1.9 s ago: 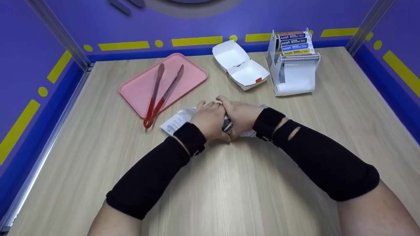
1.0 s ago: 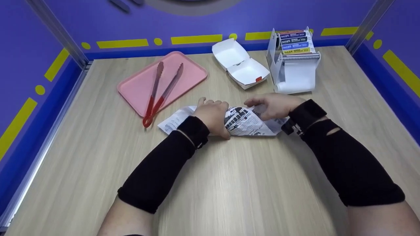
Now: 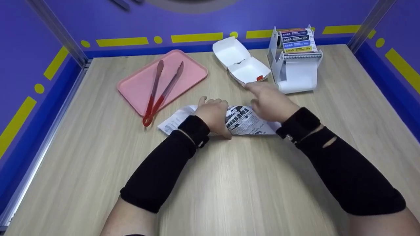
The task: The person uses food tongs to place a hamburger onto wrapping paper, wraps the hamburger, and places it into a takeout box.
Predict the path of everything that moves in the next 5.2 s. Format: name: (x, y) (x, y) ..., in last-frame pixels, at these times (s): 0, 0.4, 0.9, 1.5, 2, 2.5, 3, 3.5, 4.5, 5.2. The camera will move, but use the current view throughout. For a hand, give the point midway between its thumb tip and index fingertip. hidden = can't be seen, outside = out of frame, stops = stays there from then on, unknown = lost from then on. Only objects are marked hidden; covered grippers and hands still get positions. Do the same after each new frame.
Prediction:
hamburger wrapped in printed paper: (234, 120) (224, 123) (222, 119) (219, 120) (218, 116) (218, 115) (217, 115) (218, 115) stops
left hand: (231, 126) (233, 123) (218, 125) (210, 126) (190, 115) (189, 112) (192, 105) (194, 101) (204, 95) (220, 101)

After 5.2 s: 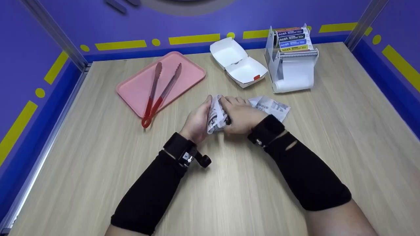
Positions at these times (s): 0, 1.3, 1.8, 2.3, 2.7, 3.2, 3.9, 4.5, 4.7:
hamburger wrapped in printed paper: (218, 117) (223, 116) (227, 116) (231, 118) stops
left hand: (218, 101) (215, 100) (223, 104) (228, 107) (230, 109) (234, 117) (233, 124) stops
right hand: (223, 115) (217, 121) (218, 123) (231, 114) (243, 119) (245, 118) (231, 114) (234, 123) (234, 124)

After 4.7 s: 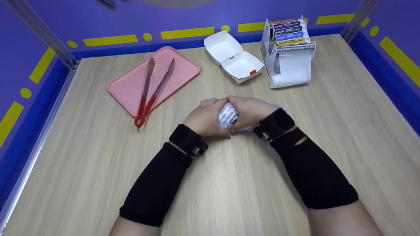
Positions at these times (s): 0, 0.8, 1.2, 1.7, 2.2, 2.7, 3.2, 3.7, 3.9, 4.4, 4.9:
hamburger wrapped in printed paper: (227, 117) (225, 114) (225, 114) (225, 113) (223, 111) (222, 111) (219, 108) stops
left hand: (233, 120) (221, 121) (221, 121) (221, 121) (219, 119) (218, 118) (215, 115) stops
right hand: (230, 121) (254, 102) (261, 106) (258, 99) (255, 85) (253, 82) (246, 103) (248, 107) (244, 98) (231, 89) (227, 100)

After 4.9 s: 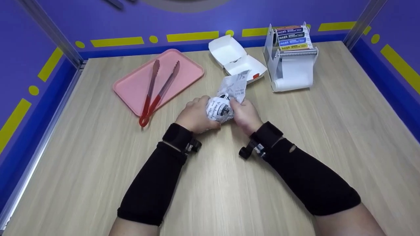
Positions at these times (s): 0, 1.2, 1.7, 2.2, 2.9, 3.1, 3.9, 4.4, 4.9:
hamburger wrapped in printed paper: (220, 108) (211, 110) (207, 116) (210, 117) (212, 120) (212, 119) (218, 119) (220, 119) (224, 117)
left hand: (218, 117) (223, 117) (202, 108) (204, 117) (208, 120) (208, 121) (225, 117) stops
right hand: (230, 102) (214, 116) (213, 120) (216, 114) (218, 120) (218, 121) (220, 120) (223, 123) (231, 117)

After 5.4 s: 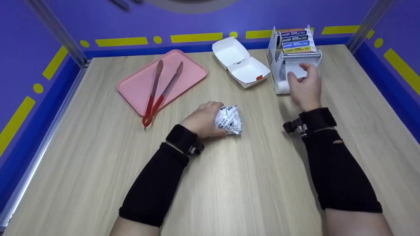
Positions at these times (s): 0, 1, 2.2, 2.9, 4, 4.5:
right hand: (296, 72) (307, 86) (304, 85) (305, 91) stops

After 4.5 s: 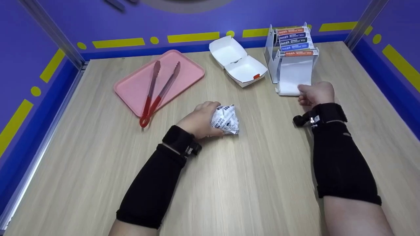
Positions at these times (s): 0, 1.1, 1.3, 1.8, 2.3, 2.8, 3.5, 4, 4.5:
label strip with white backing paper: (296, 74) (288, 75) stops
orange label sticker: (299, 54) (290, 54) (289, 54) (290, 54) (301, 50) (272, 59) (222, 104) (218, 114) hidden
right hand: (302, 90) (295, 57) (294, 57) (296, 55) (303, 48) (272, 63) (227, 109) (222, 115) (221, 123)

